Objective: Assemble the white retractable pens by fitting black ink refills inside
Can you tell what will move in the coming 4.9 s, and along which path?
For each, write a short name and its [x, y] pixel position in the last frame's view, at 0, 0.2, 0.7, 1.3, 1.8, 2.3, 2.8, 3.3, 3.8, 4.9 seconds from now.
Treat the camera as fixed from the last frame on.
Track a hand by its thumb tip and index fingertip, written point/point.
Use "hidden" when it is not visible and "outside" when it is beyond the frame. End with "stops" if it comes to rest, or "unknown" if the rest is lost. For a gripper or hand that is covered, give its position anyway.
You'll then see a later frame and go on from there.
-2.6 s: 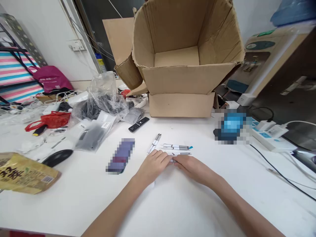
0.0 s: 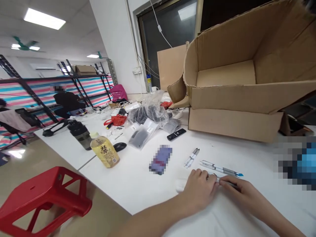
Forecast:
white retractable pen barrel: [213, 179] [211, 177] [213, 179] [211, 178] [209, 174] [201, 171] [198, 173] [204, 174] [200, 168] [200, 168]
grey pen grip tip: [227, 184] [226, 184] [227, 184] [224, 181] [223, 178] [240, 167] [242, 168] [239, 167] stops
black ink refill: hidden hidden hidden hidden hidden [211, 171] [210, 171] [216, 177] [218, 170] [215, 172]
white earbuds case: [181, 185] [175, 177] [176, 169] stops
left hand: [217, 185]/[216, 183] [214, 181]/[211, 178] [215, 184]/[214, 181] [213, 179]/[213, 186] [209, 177]/[209, 179] [205, 171]/[203, 178] [209, 172]/[202, 180] [212, 177]/[205, 181] [202, 163]/[198, 174] [201, 163]/[195, 172]
right hand: [220, 184]/[216, 185] [218, 183]/[213, 180] [218, 181]/[214, 183] [219, 181]/[215, 179] [222, 178]/[217, 175] [244, 168]/[243, 169] [246, 165]/[245, 176] [224, 174]/[227, 188] [230, 172]/[227, 176] [225, 174]/[226, 181]

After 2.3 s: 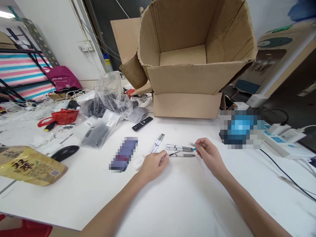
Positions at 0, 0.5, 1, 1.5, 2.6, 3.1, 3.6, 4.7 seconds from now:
left hand: [167, 156]/[165, 164] [170, 156]/[164, 165] [172, 161]/[168, 165] [163, 150]/[160, 161] [162, 150]/[157, 161] stops
right hand: [196, 145]/[196, 146] [197, 143]/[197, 151] [181, 155]/[184, 166] [185, 152]/[184, 156] [182, 155]/[183, 160] [183, 154]/[185, 164] stops

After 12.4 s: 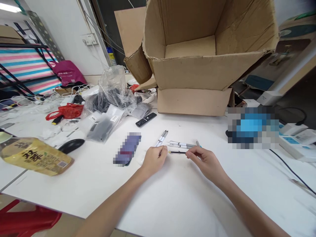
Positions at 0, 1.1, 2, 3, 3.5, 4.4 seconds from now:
white retractable pen barrel: [165, 152] [168, 155] [167, 154] [177, 160] stops
grey pen grip tip: [198, 143] [199, 143] [189, 149] [184, 160] stops
left hand: [166, 147]/[159, 157] [169, 150]/[164, 161] [167, 149]/[164, 161] [178, 161]/[179, 162] [176, 160]/[177, 163] [178, 163]/[178, 164]
right hand: [187, 152]/[188, 158] [202, 144]/[201, 148] [193, 149]/[191, 148] [185, 156]/[191, 167] [182, 160]/[184, 166] [184, 159]/[186, 166]

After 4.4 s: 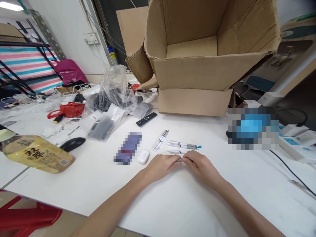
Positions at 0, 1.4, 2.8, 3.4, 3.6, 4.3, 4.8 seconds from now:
white retractable pen barrel: [179, 160] [185, 159] [182, 173] stops
grey pen grip tip: [185, 160] hidden [210, 155] [208, 157] [208, 156] [206, 156] [205, 155]
left hand: [179, 163]/[178, 164] [177, 160]/[171, 166] [178, 163]/[171, 168] stops
right hand: [184, 158]/[186, 165] [183, 160]/[194, 165] [179, 174]/[185, 175] [178, 175]/[185, 179] stops

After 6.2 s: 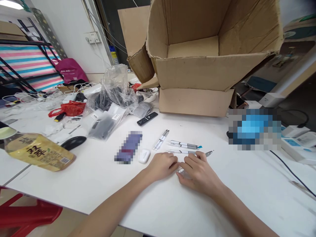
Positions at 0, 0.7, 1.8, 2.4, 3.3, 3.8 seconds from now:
white retractable pen barrel: [182, 170] [182, 171] [182, 168] [176, 156] [155, 136] [157, 139]
grey pen grip tip: [208, 153] [208, 154] [208, 158] [183, 143] [160, 129] [162, 133]
left hand: [177, 163]/[172, 168] [176, 163]/[172, 168] [184, 169]/[181, 172] [179, 163]/[179, 163] [153, 141]/[155, 142] [156, 142]/[157, 143]
right hand: [178, 170]/[184, 170] [179, 172]/[183, 171] [184, 164]/[183, 166] [192, 156]/[181, 155] [188, 156]/[180, 148] [188, 156]/[180, 148]

